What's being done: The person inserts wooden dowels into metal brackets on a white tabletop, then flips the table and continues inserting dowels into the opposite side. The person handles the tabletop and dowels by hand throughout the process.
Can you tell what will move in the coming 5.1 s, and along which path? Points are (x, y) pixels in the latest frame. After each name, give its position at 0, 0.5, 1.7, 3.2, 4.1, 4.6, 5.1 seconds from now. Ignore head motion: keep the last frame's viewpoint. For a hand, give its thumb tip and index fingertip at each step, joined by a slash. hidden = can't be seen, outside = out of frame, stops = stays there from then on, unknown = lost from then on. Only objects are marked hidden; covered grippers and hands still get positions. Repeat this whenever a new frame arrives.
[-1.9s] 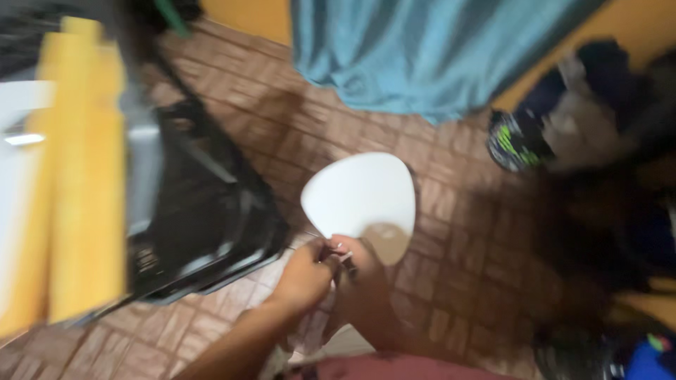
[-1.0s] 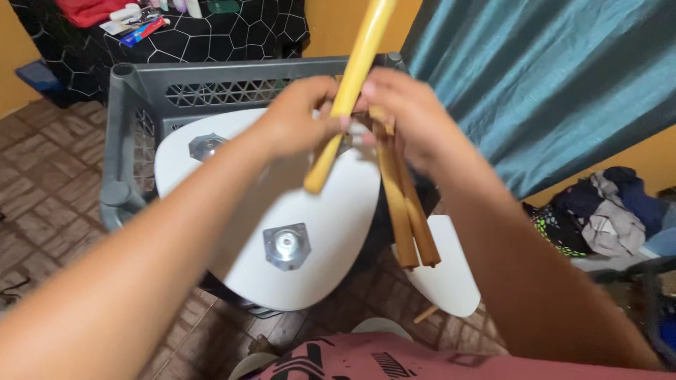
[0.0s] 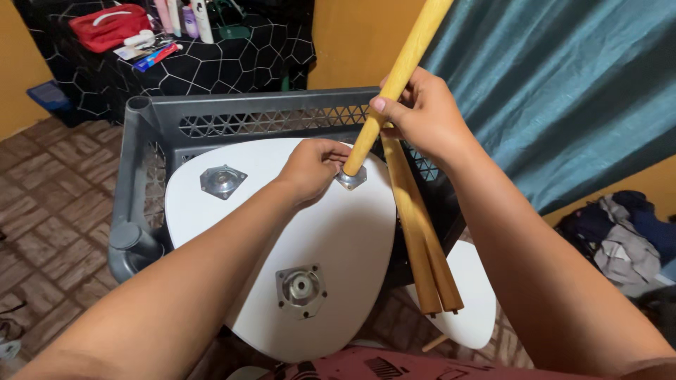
wooden dowel leg: (397, 82) (390, 76) (387, 80) (391, 71) (406, 64) (393, 68) (397, 72)
left hand: (342, 166)/(357, 156) (357, 168)/(357, 147) (367, 171)/(353, 154) (362, 168)/(355, 149) (370, 156)/(360, 140) (367, 147)/(369, 133) (368, 144)/(365, 128)
right hand: (375, 101)/(378, 87) (371, 104)/(370, 86) (383, 97)/(373, 74) (375, 96)/(384, 85) (365, 110)/(383, 101) (369, 110)/(374, 103) (366, 110)/(383, 106)

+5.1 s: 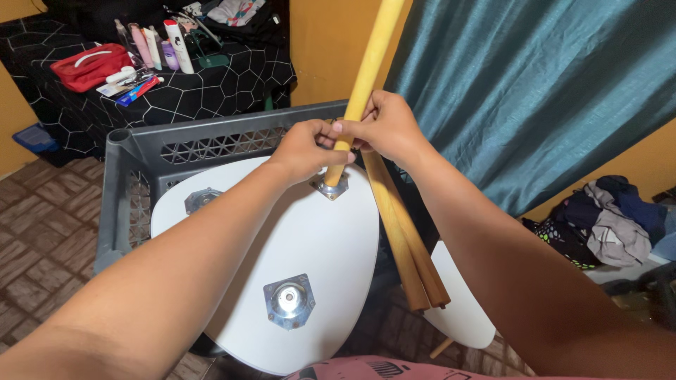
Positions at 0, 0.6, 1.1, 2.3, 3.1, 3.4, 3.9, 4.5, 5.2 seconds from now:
wooden dowel leg: (390, 225) (390, 225) (390, 225) (233, 117) (153, 109) (149, 109) (142, 108) (137, 108) (152, 113)
left hand: (346, 157)/(341, 141) (345, 162)/(343, 147) (346, 162)/(339, 151) (192, 197)/(200, 169) (198, 182)/(191, 160) (204, 184)/(188, 171) (205, 189)/(193, 180) (201, 192)/(176, 175) (212, 185)/(201, 171)
right hand: (339, 124)/(355, 118) (341, 124)/(344, 117) (334, 132)/(354, 122) (233, 91)/(225, 44) (151, 137)/(130, 95) (158, 158)/(154, 131) (163, 178)/(169, 153) (167, 176)/(168, 152) (156, 176)/(169, 152)

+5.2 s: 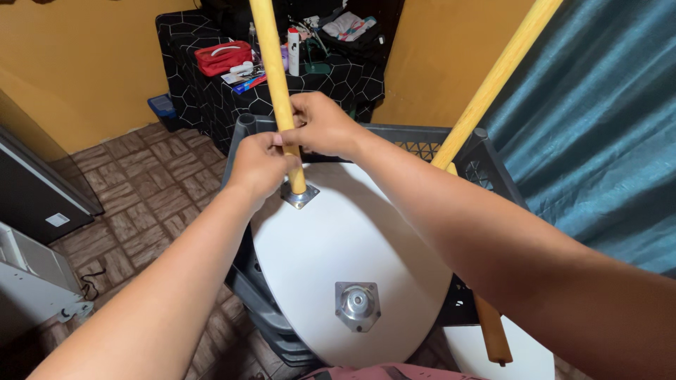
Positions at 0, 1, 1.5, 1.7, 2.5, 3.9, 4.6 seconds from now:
wooden dowel leg: (279, 93) (278, 95) (278, 96) (273, 92) (236, 89) (283, 127) (283, 127)
wooden dowel leg: (491, 327) (491, 327) (491, 327) (491, 327) (441, 249) (422, 162) (407, 151)
left hand: (304, 162)/(298, 149) (300, 165)/(294, 157) (299, 164)/(300, 154) (301, 167)/(291, 158) (293, 183)/(291, 167) (368, 264)/(368, 241) (364, 260)/(358, 244)
right hand: (268, 144)/(280, 127) (274, 136)/(288, 121) (271, 138)/(281, 116) (273, 131)/(280, 121) (450, 265)/(443, 277) (356, 260)/(370, 229) (358, 252)/(375, 227)

